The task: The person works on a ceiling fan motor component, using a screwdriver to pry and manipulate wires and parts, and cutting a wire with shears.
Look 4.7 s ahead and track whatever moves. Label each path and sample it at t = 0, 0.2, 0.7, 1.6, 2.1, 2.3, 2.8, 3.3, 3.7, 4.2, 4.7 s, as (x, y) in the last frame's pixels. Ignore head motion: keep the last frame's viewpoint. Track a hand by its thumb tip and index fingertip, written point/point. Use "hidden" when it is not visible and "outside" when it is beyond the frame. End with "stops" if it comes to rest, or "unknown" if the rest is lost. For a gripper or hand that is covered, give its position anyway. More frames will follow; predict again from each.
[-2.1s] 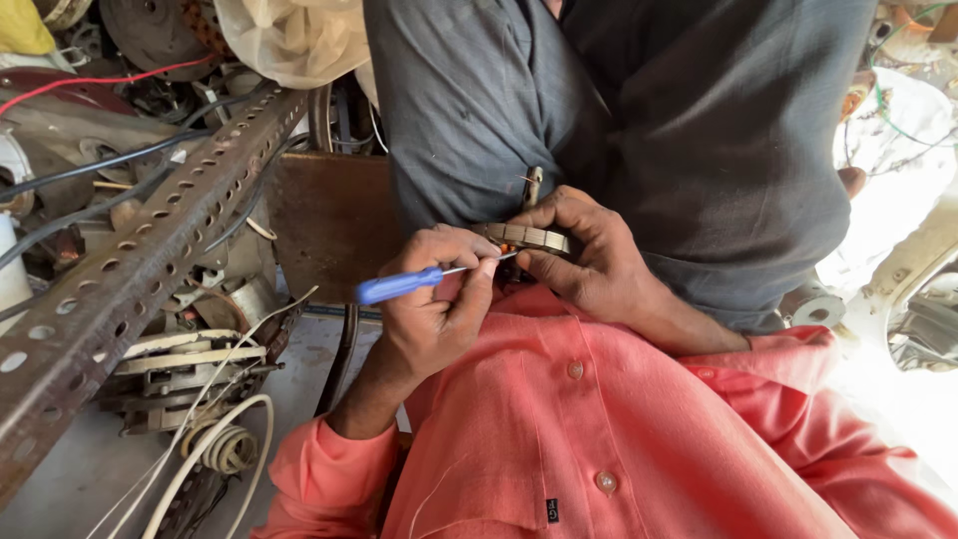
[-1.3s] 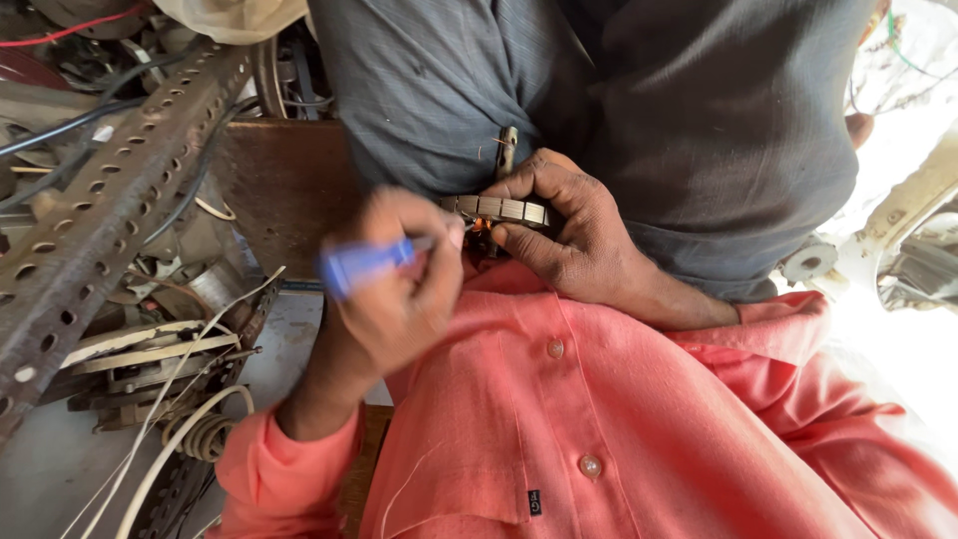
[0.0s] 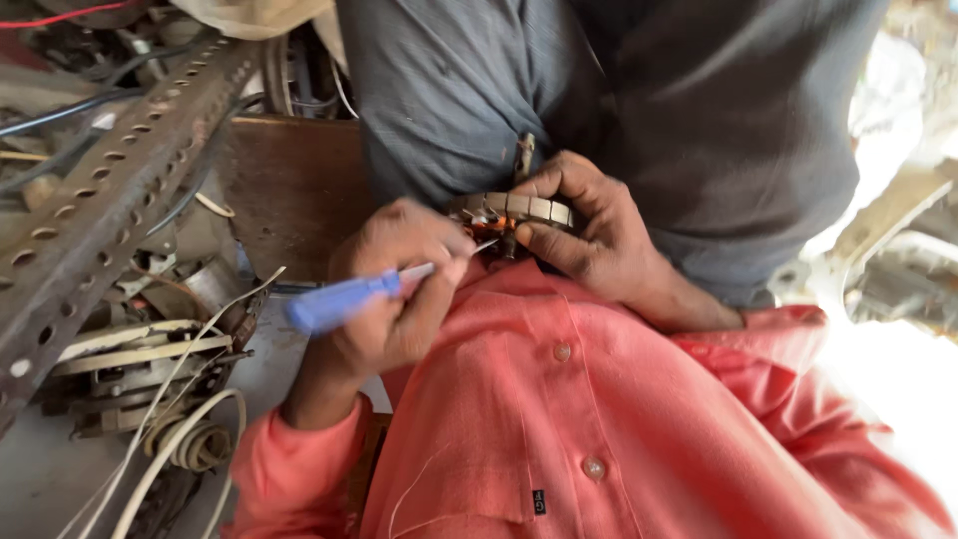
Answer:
fan motor stator with copper coils and shaft: (509, 214) (510, 216) (526, 211) (515, 214) (509, 214) (509, 214) (511, 209) (520, 220) (517, 213) (504, 182) (517, 188)
blue-handled screwdriver: (364, 295) (560, 290) hidden hidden hidden hidden hidden hidden hidden hidden (533, 232)
left hand: (454, 258)/(442, 268) (508, 298)/(500, 288) (448, 287)/(448, 277) (494, 231)/(501, 219) (497, 239)/(503, 216) (500, 245)/(502, 220) (519, 235)/(513, 215) (512, 229)/(498, 187) (496, 216)/(488, 208) (495, 176)/(482, 162) (483, 209)/(506, 185)
right hand: (523, 233)/(514, 210) (528, 231)/(517, 205) (542, 230)/(535, 205) (516, 237)/(515, 208) (515, 234)/(514, 207) (513, 235)/(512, 207) (519, 235)/(510, 207) (517, 243)/(520, 209) (516, 227)/(525, 214) (518, 190)/(509, 169) (530, 192)/(509, 151)

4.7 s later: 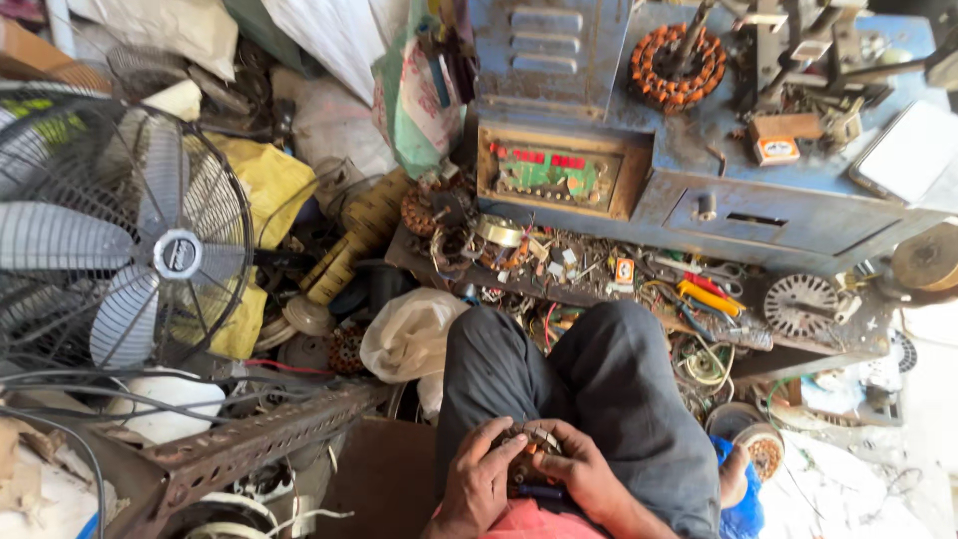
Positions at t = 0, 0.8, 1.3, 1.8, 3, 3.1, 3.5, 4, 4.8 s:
fan motor stator with copper coils and shaft: (527, 449) (532, 457) (535, 467) (535, 465) (537, 458) (540, 459) (543, 461) (525, 443) (520, 457)
blue-handled screwdriver: (539, 493) (539, 495) (483, 447) (485, 462) (482, 474) (497, 478) (473, 472) (449, 424) (472, 459)
left hand: (506, 455)/(518, 434) (514, 507)/(511, 492) (513, 442)/(500, 441) (514, 452)/(502, 449) (515, 450)/(512, 445) (522, 452)/(519, 447) (515, 456)/(509, 453) (498, 440)/(490, 433) (509, 443)/(499, 445)
right hand: (536, 459)/(525, 435) (539, 437)/(531, 434) (540, 438)/(529, 435) (541, 440)/(530, 435) (541, 451)/(531, 436) (543, 452)/(532, 436) (540, 471)/(537, 439) (532, 460)/(525, 437) (521, 464)/(512, 446)

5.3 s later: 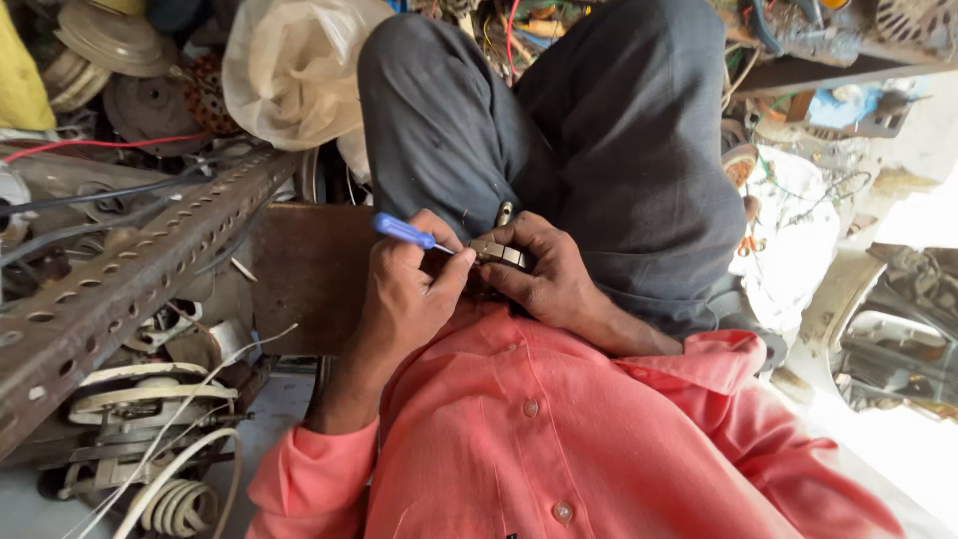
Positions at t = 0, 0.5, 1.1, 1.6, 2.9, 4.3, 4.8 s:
fan motor stator with copper coils and shaft: (494, 262) (483, 264) (499, 262) (504, 279) (510, 278) hidden (461, 219)
blue-handled screwdriver: (413, 235) (375, 214) (451, 299) (441, 237) (568, 348) hidden hidden
left hand: (474, 247)/(457, 246) (441, 238)/(429, 237) (481, 271)/(467, 277) (497, 253)/(487, 254) (538, 341)/(527, 334) outside outside
right hand: (490, 271)/(484, 249) (493, 271)/(486, 253) (496, 271)/(492, 251) (500, 280)/(492, 262) (516, 271)/(503, 254) (666, 271)/(681, 265) (476, 213)/(471, 200)

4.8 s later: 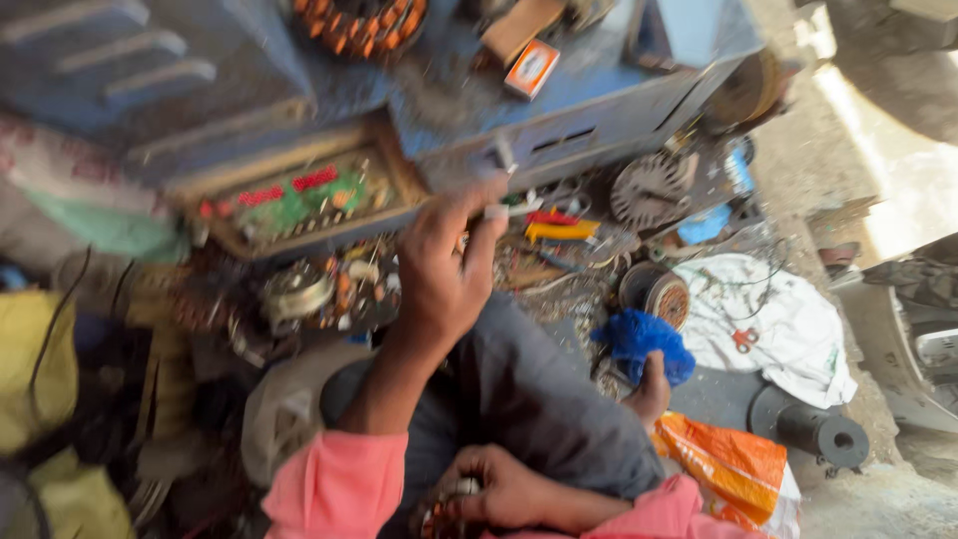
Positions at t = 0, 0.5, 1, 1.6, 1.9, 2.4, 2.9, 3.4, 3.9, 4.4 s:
fan motor stator with copper coils and shaft: (449, 509) (510, 534) stops
metal shears: (542, 202) (542, 202) (542, 202) (611, 435) (542, 502) (551, 505) (556, 506) (556, 503) (560, 494) (563, 492)
small white insulation piece: (495, 213) (469, 413) (478, 443) (490, 447) (505, 456) (503, 463) (513, 468) (512, 463) (526, 469) (503, 461)
left hand: (499, 229)/(497, 215) (472, 418)/(470, 400) (479, 444)/(481, 434) (486, 450)/(462, 427) (498, 461)/(471, 435) (497, 464)/(472, 438) (504, 467)/(475, 439) (505, 466)/(477, 441) (518, 469)/(490, 442) (496, 462)/(493, 449)
right hand: (458, 493)/(450, 482) (552, 333)/(536, 301) (583, 190)/(565, 184) (623, 436)/(596, 391) outside/(536, 484) outside/(546, 491) outside/(550, 499) outside/(547, 498) outside/(549, 489) outside/(550, 484)

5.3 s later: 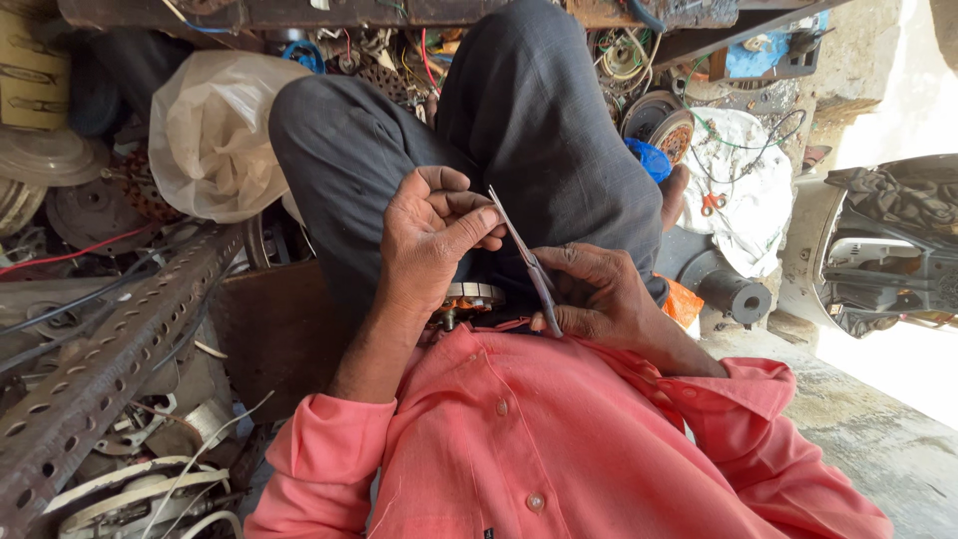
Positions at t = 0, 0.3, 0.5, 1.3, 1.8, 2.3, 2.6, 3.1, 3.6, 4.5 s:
fan motor stator with copper coils and shaft: (465, 298) (465, 298) (465, 298) (465, 298) (465, 298) (465, 298) (465, 298) (448, 300) (430, 302) (429, 302)
metal shears: (531, 265) (535, 263) (536, 261) (565, 294) stops
small white insulation piece: (498, 214) (503, 211) (505, 216) (521, 216) (504, 207) (512, 203) (509, 199) (487, 181) (392, 312) (412, 303)
left hand: (488, 206)/(463, 180) (492, 204)/(467, 179) (498, 212)/(475, 183) (508, 215)/(512, 209) (498, 208)/(493, 177) (500, 206)/(491, 187) (498, 203)/(486, 180) (470, 189)/(474, 178) (385, 316)/(382, 308) (401, 313)/(404, 304)
right hand: (535, 325)/(524, 257) (538, 320)/(527, 256) (537, 319)/(526, 252) (551, 236)/(558, 207) (519, 217)/(511, 206) (520, 206)/(519, 200) (518, 207)/(517, 198) (485, 255)/(475, 207) (437, 314)/(416, 287) (438, 310)/(424, 293)

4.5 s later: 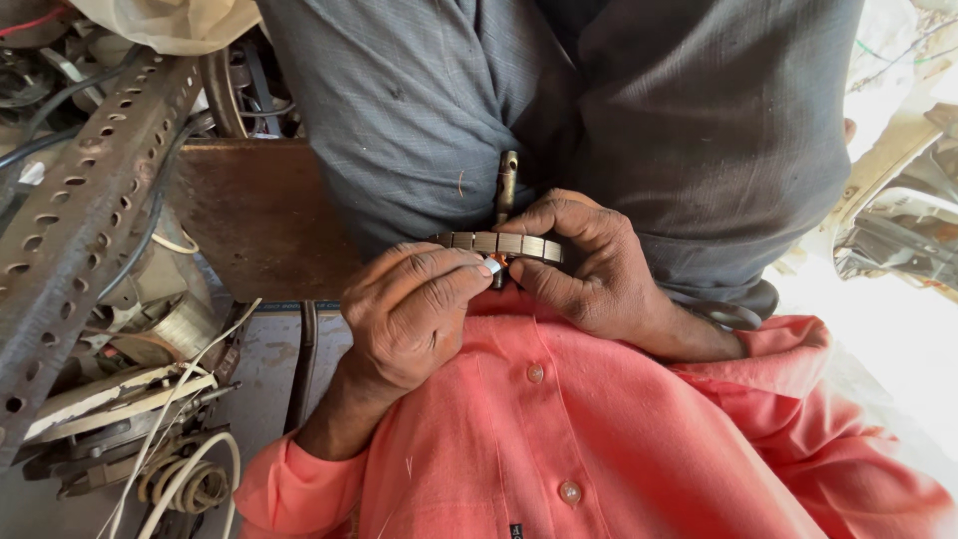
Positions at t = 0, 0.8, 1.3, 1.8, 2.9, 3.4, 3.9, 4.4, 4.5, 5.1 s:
fan motor stator with copper coils and shaft: (500, 250) (489, 251) (501, 255) (496, 240) (498, 177) (508, 201) (512, 246) (520, 232) (533, 219) (496, 196)
blue-handled screwdriver: hidden hidden hidden hidden hidden hidden (273, 314) (449, 389) (472, 376) (299, 313)
left hand: (472, 272)/(483, 267) (503, 292)/(499, 264) (484, 273)/(478, 239) (482, 249)/(464, 230) (468, 219)/(473, 205) (475, 216)/(474, 212) (389, 278)/(375, 280) (506, 290)/(514, 294) (506, 290)/(510, 296) (408, 227)/(401, 225)
right hand: (516, 270)/(501, 243) (508, 267)/(501, 242) (521, 277)/(502, 247) (502, 245)/(494, 221) (505, 158)/(503, 144) (514, 173)/(508, 157) (519, 240)/(519, 206) (516, 249)/(516, 208) (520, 242)/(519, 205) (502, 192)/(500, 152)

